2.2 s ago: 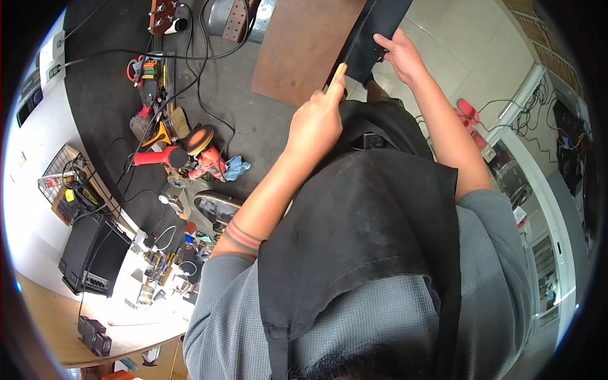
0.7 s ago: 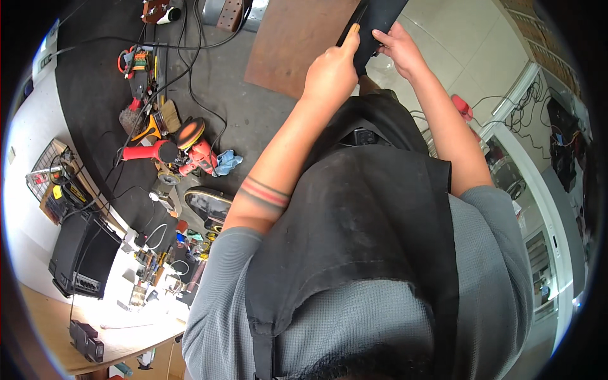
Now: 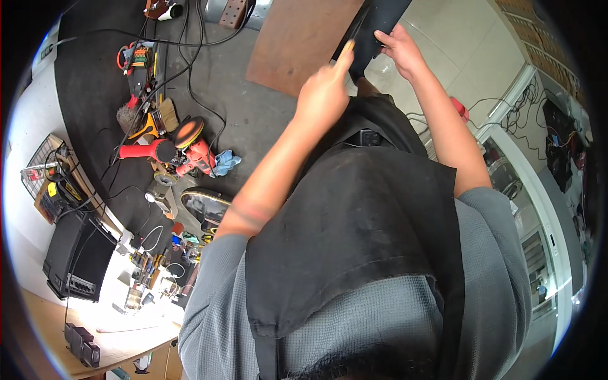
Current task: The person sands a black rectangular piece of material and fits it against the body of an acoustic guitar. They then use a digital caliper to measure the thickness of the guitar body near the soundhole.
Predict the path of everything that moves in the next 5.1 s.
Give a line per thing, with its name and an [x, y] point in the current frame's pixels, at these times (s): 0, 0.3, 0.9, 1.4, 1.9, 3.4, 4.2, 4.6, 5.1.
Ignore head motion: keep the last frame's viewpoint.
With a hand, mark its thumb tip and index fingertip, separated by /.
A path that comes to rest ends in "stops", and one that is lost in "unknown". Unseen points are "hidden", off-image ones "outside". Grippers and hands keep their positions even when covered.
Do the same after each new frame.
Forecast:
wooden-handled hand saw: [350, 45] [337, 65] [357, 22] [353, 35] [337, 59] [343, 58] [337, 60] [336, 61] [356, 28]
left hand: [338, 81]/[349, 50] [324, 100]/[333, 73] [347, 49]/[353, 31] [343, 65]/[349, 48] [327, 92]/[333, 70] [334, 92]/[335, 74] [326, 90]/[331, 72] [325, 92]/[332, 71] [345, 57]/[349, 40]
right hand: [375, 29]/[375, 21] [377, 31]/[377, 23] [371, 29]/[370, 20] [371, 29]/[370, 22] [372, 30]/[371, 24] [363, 37]/[359, 33] stops

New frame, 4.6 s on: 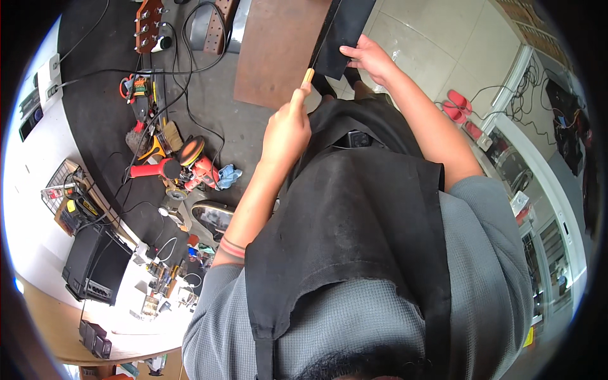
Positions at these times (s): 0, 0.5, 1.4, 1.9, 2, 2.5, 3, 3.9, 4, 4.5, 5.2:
wooden-handled hand saw: [310, 73] [325, 37] [320, 44] [317, 60] [309, 75] [321, 52] [319, 56] [306, 83] [320, 46] [309, 78] [309, 76]
left hand: [303, 105]/[307, 83] [319, 67]/[320, 51] [315, 74]/[316, 59] [311, 96]/[312, 78] [303, 112]/[302, 93] [314, 85]/[316, 67] [312, 87]/[313, 68] [305, 115]/[306, 94] [315, 82]/[315, 63] [305, 111]/[306, 90] [303, 114]/[304, 95]

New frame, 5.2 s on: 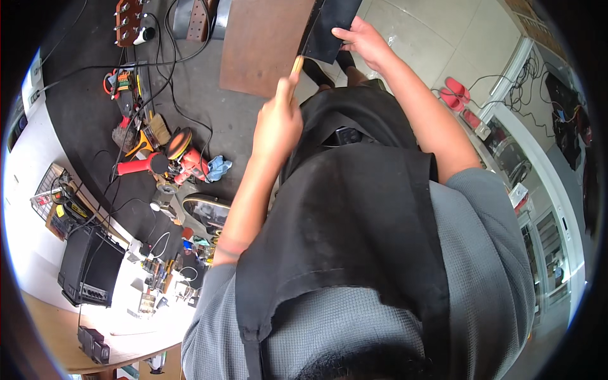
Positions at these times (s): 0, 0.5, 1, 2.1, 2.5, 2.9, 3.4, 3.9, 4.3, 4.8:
wooden-handled hand saw: [299, 61] [300, 61] [307, 43] [306, 37] [305, 39] [307, 35] [305, 49] [293, 79] [292, 80] [304, 44]
black rectangular sheet: [335, 19] [330, 28] [330, 28] [331, 29] [329, 27] [331, 25] [330, 26] [329, 27] [330, 28] [344, 7]
left hand: [293, 101]/[293, 81] [293, 97]/[295, 76] [302, 77]/[302, 59] [307, 54]/[308, 45] [301, 62]/[302, 53] [304, 53]/[306, 43] [300, 69]/[302, 59] [292, 95]/[294, 85] [292, 102]/[296, 89] [303, 67]/[307, 52]

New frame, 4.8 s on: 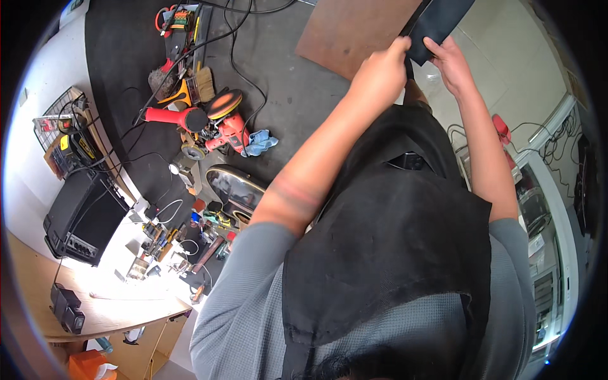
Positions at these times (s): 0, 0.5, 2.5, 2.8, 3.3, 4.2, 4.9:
wooden-handled hand saw: [407, 34] [405, 46] [387, 72] [381, 70] [402, 43] [379, 76] [379, 76]
black rectangular sheet: [441, 17] [426, 34] [422, 35] [420, 35] [415, 39] [420, 37] [419, 38]
left hand: [400, 56]/[405, 44] [398, 66]/[398, 59] [381, 94]/[382, 81] [379, 87]/[380, 76] [392, 76]/[391, 63] [378, 93]/[380, 82] [374, 102]/[375, 87]

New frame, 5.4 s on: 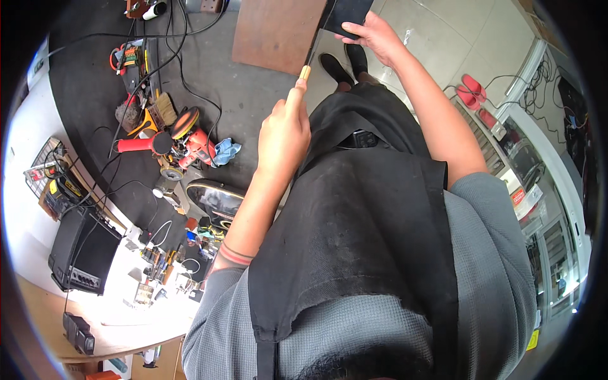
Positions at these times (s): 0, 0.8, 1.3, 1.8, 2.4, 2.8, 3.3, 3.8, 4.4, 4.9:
wooden-handled hand saw: [306, 70] [301, 68] [318, 29] [306, 60] [299, 57] [320, 38] [310, 59] [317, 36] [319, 36] [311, 58]
left hand: [302, 103]/[301, 80] [303, 99]/[302, 76] [312, 71]/[314, 47] [303, 95]/[305, 69] [299, 95]/[299, 73] [314, 80]/[315, 58] [309, 93]/[310, 70] [314, 75]/[316, 54] [311, 81]/[316, 52] [308, 97]/[311, 72]
right hand: [343, 22]/[340, 12] [344, 24]/[341, 15] [343, 24]/[339, 16] [344, 24]/[338, 11] [342, 24]/[336, 10] [344, 23]/[337, 9] [342, 25]/[337, 11] [338, 21]/[340, 20] [340, 20]/[357, 23] [342, 20]/[351, 20]

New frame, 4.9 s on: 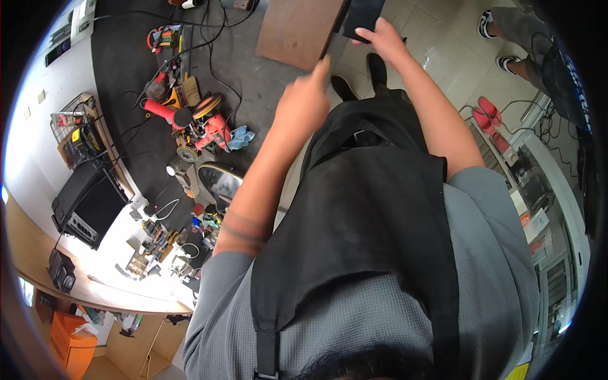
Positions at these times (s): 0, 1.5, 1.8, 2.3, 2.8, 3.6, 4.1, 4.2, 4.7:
wooden-handled hand saw: [326, 59] [236, 67] stops
black rectangular sheet: [364, 13] [284, 238] [375, 275] [431, 288] [339, 284] [328, 322] [409, 322] [436, 307] [486, 212]
left hand: [317, 90]/[323, 69] [296, 246]/[285, 231] [382, 285]/[390, 266] [412, 301]/[438, 274] [317, 266]/[349, 220] [294, 239]/[317, 225] [342, 252]/[380, 237] [358, 252]/[382, 224] [449, 190]/[446, 168]
right hand: [357, 27]/[366, 28] [368, 260]/[357, 244] [449, 255]/[441, 253] [488, 316]/[484, 300] unknown

